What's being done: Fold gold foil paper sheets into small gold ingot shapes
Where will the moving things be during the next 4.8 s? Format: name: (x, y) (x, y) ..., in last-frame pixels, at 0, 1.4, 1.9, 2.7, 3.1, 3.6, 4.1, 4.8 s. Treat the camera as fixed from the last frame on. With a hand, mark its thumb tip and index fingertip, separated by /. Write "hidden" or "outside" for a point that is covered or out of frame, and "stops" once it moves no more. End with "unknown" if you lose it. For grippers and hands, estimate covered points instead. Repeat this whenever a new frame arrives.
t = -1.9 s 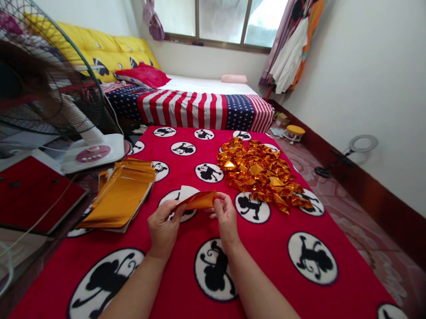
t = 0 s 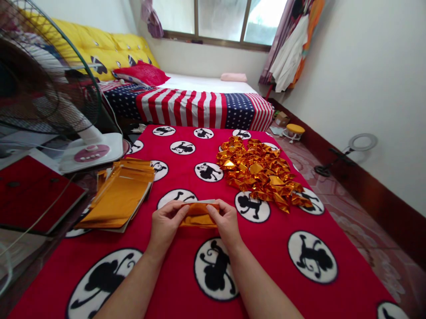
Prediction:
left hand: (188, 207)/(188, 207) (187, 206)/(187, 207) (187, 206)/(187, 207) (187, 206)/(186, 207) (189, 207)/(184, 199) (189, 206)/(182, 194) stops
right hand: (209, 205)/(207, 210) (210, 205)/(209, 210) (211, 203)/(208, 209) (209, 205)/(211, 207) (210, 205)/(216, 196) (209, 205)/(215, 197) (213, 202)/(212, 205) (213, 202)/(211, 205)

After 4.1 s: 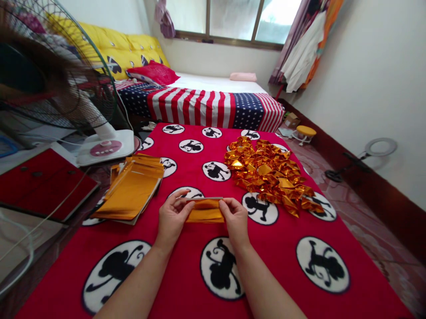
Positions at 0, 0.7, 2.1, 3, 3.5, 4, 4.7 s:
left hand: (195, 202)/(188, 192) (195, 201)/(189, 192) (196, 203)/(190, 193) (196, 202)/(194, 194) (196, 204)/(199, 203) (200, 209)/(203, 206) (194, 217)/(203, 206)
right hand: (221, 201)/(220, 204) (221, 201)/(219, 204) (221, 201)/(219, 205) (219, 201)/(217, 208) (219, 203)/(219, 205) (217, 206)/(214, 206) (213, 216)/(216, 204)

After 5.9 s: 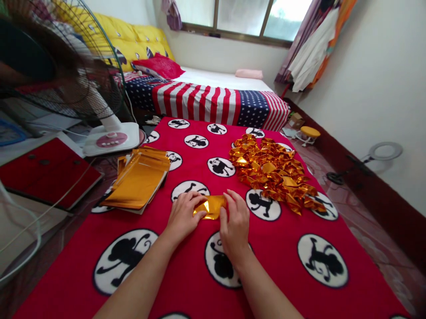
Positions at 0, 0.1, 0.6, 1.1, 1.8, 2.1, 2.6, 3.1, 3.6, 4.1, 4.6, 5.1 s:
gold foil paper sheet with white back: (210, 207) (212, 206) (209, 207) (207, 206) (211, 207) (210, 207) (211, 206) (208, 207) (211, 206) (214, 203) (215, 189) (207, 193)
left hand: (203, 210)/(206, 200) (202, 207)/(204, 199) (202, 211)/(206, 200) (242, 222)/(242, 198) (208, 208)/(209, 192) (204, 208)/(205, 192) (199, 210)/(204, 193) (203, 207)/(206, 192) (213, 220)/(210, 197) (202, 209)/(211, 201) (213, 196)/(216, 194) (199, 191)/(197, 188)
right hand: (220, 210)/(219, 194) (186, 222)/(200, 192) (202, 229)/(214, 200) (212, 225)/(209, 202) (210, 224)/(215, 200) (209, 224)/(216, 200) (175, 232)/(192, 196) (211, 217)/(215, 198) (214, 219)/(215, 197) (223, 221)/(223, 195) (223, 189)/(222, 187) (219, 201)/(218, 187)

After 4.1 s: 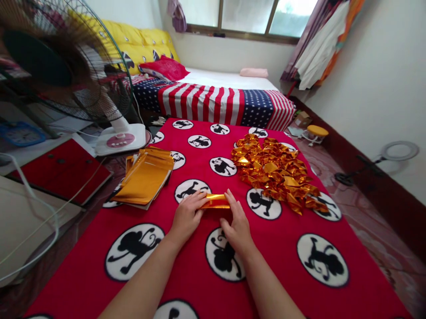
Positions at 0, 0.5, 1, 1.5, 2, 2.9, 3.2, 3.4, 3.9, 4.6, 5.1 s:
gold foil paper sheet with white back: (216, 201) (217, 188) (209, 192) (217, 189) (218, 189) (209, 188) (216, 185) (220, 182) (213, 184) stops
left hand: (204, 207)/(213, 199) (215, 194)/(217, 193) (202, 189)/(200, 187) (214, 196)/(212, 195) (216, 196)/(214, 192) (216, 198)/(213, 192) (211, 195)/(211, 196) (206, 191)/(206, 194) (214, 197)/(214, 195) (201, 189)/(199, 188) (205, 190)/(204, 188)
right hand: (224, 218)/(225, 194) (224, 188)/(224, 186) (220, 199)/(219, 186) (229, 192)/(227, 192) (216, 198)/(215, 200) (220, 196)/(221, 204) (227, 194)/(226, 202) (231, 193)/(231, 202) (224, 196)/(223, 202) (227, 198)/(228, 206) (226, 195)/(232, 184)

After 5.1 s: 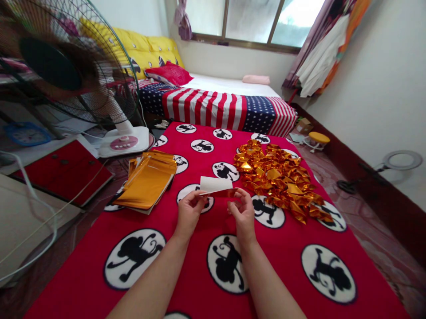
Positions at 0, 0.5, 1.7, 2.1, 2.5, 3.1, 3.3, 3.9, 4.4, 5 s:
gold foil paper sheet with white back: (217, 188) (215, 195) stops
left hand: (208, 196)/(207, 193) (202, 198)/(206, 190) (212, 207)/(216, 208) (207, 203)/(206, 204) (206, 201)/(205, 201) (203, 202)/(203, 204) (203, 202)/(203, 205) (203, 202)/(202, 206) (202, 202)/(201, 200) (202, 202)/(205, 202)
right hand: (229, 201)/(235, 190) (231, 202)/(227, 201) (229, 208)/(222, 210) (225, 204)/(227, 207) (229, 204)/(230, 209) stops

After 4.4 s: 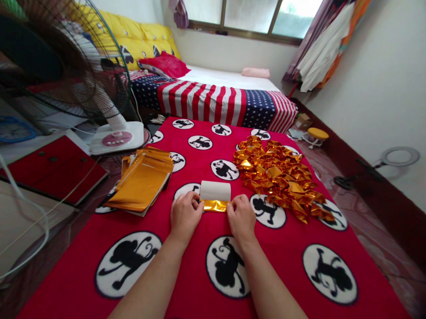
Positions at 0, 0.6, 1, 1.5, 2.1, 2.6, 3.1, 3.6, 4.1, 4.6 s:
left hand: (201, 202)/(200, 200) (201, 202)/(204, 202) (199, 203)/(206, 202) (213, 203)/(205, 203) (204, 201)/(204, 201) stops
right hand: (233, 204)/(230, 208) (232, 205)/(231, 209) (232, 205)/(232, 204) (232, 205)/(231, 205) (232, 204)/(230, 206) (231, 204)/(230, 205) (221, 202)/(229, 205) (227, 202)/(230, 205) (231, 203)/(230, 203) (231, 204)/(229, 205)

